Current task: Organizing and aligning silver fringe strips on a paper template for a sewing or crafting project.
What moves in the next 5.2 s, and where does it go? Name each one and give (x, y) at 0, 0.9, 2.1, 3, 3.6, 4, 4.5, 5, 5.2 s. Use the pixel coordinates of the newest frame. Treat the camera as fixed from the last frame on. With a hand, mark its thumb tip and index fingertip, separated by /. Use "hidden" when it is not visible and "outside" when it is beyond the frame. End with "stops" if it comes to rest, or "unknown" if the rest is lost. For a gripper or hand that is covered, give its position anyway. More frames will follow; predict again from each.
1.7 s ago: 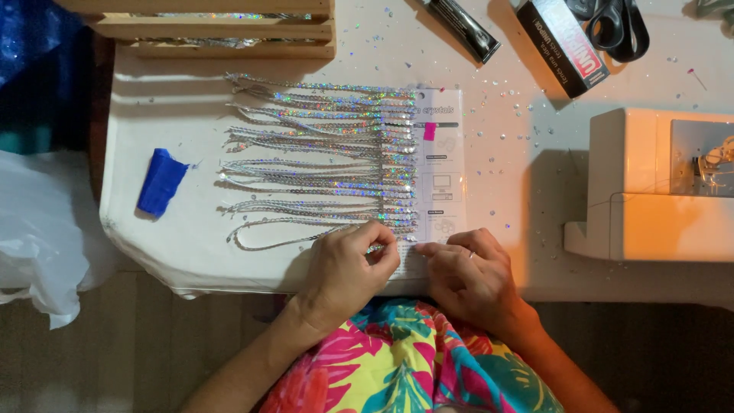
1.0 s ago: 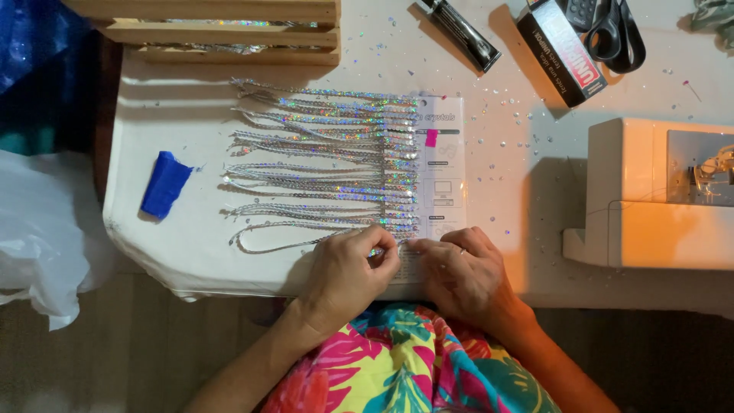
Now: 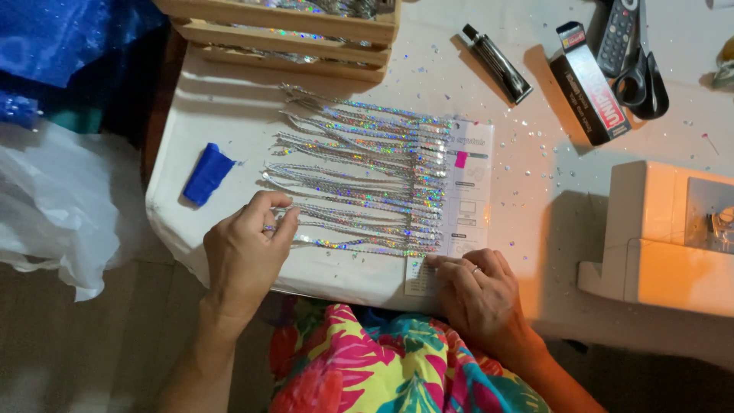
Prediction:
silver sequin strip: hidden hidden hidden (119, 109) (350, 244) stops
left hand: (294, 212)/(285, 209) (347, 20)/(354, 11) unknown
right hand: (441, 276)/(438, 271) (444, 276)/(438, 275) (440, 279)/(437, 271) (455, 278)/(444, 258) (473, 275)/(461, 244) (437, 277)/(449, 261) (445, 266)/(471, 259) (447, 264)/(469, 264) (446, 265)/(465, 267)

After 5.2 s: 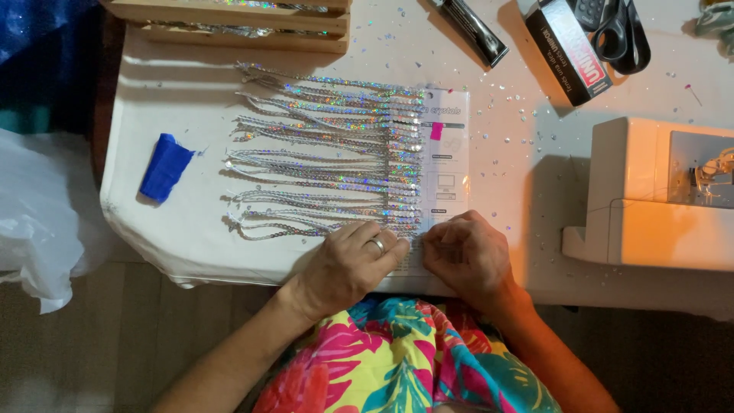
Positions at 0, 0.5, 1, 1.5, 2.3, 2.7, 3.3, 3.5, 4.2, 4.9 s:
left hand: (402, 246)/(404, 244) (405, 250)/(405, 246) (406, 251)/(401, 251) (366, 240)/(368, 237) (267, 229)/(259, 235) (194, 130)/(194, 142) outside outside outside outside
right hand: (427, 242)/(446, 243) (426, 249)/(451, 251) (426, 247)/(434, 272) (426, 257)/(428, 261) (423, 261)/(426, 260) (420, 266)/(427, 266) stops

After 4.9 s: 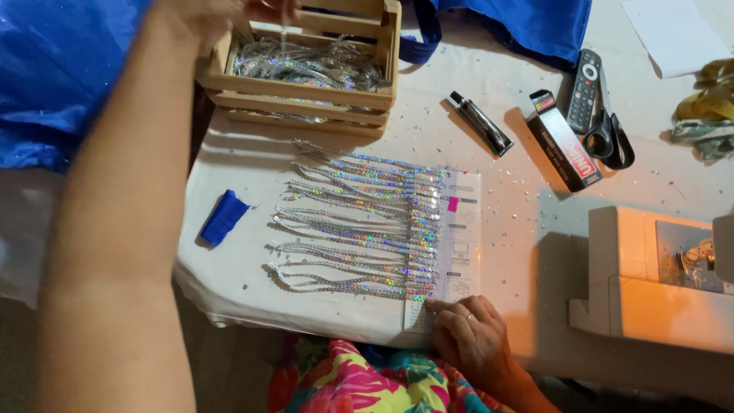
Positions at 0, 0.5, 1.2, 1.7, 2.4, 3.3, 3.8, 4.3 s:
silver sequin strip: (283, 41) (310, 149) (349, 305) (353, 303) (352, 304) (357, 295) stops
right hand: (434, 321)/(442, 325) (446, 316)/(444, 315) (459, 313)/(471, 312) (452, 317)/(457, 317) (452, 321)/(444, 315) (436, 328)/(436, 323) (428, 341)/(435, 326) (418, 349)/(433, 326)

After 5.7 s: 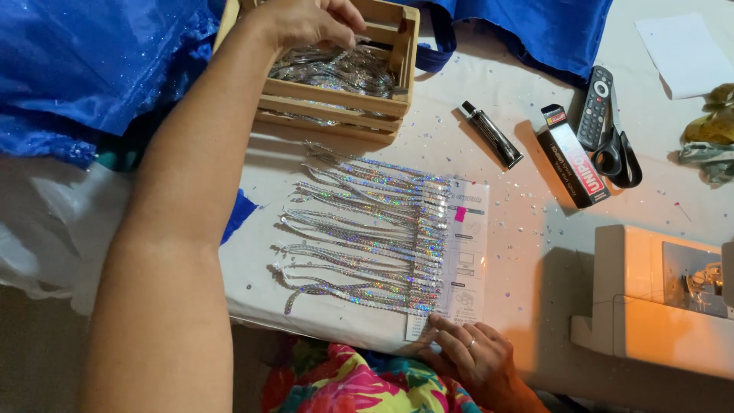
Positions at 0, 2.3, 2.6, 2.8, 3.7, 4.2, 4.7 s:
silver sequin strip: (342, 53) hidden hidden (338, 281) (353, 305) stops
right hand: (418, 352)/(436, 333) (422, 348)/(441, 334) (427, 347)/(444, 342) (430, 342)/(451, 348) (446, 332)/(465, 349) (443, 321)/(460, 342) (441, 326)/(462, 350)

